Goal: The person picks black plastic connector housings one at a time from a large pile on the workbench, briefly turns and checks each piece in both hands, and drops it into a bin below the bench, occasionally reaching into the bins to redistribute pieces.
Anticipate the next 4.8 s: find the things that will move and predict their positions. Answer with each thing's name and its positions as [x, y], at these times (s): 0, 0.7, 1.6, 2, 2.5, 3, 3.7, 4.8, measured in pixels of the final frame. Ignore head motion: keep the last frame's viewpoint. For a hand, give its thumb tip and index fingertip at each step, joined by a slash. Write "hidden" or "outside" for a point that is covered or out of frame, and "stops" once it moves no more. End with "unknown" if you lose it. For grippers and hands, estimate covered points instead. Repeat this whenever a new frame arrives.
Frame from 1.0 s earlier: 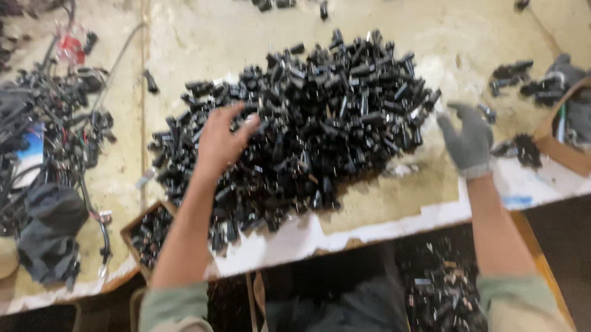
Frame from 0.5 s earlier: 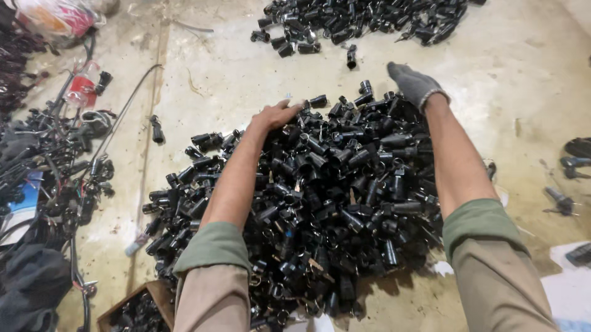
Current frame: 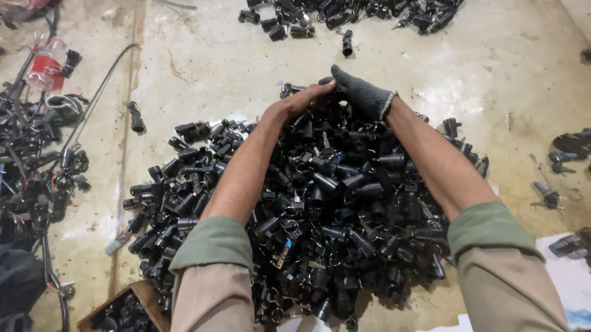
pile of black connector housings: [319, 198] [312, 226] [295, 233] stops
left hand: [356, 72]/[350, 79] [367, 255]/[370, 204] outside [218, 327]/[240, 316] outside outside outside outside
right hand: [311, 53]/[298, 79] [379, 258]/[353, 186] outside outside outside outside outside [497, 329]/[505, 327]

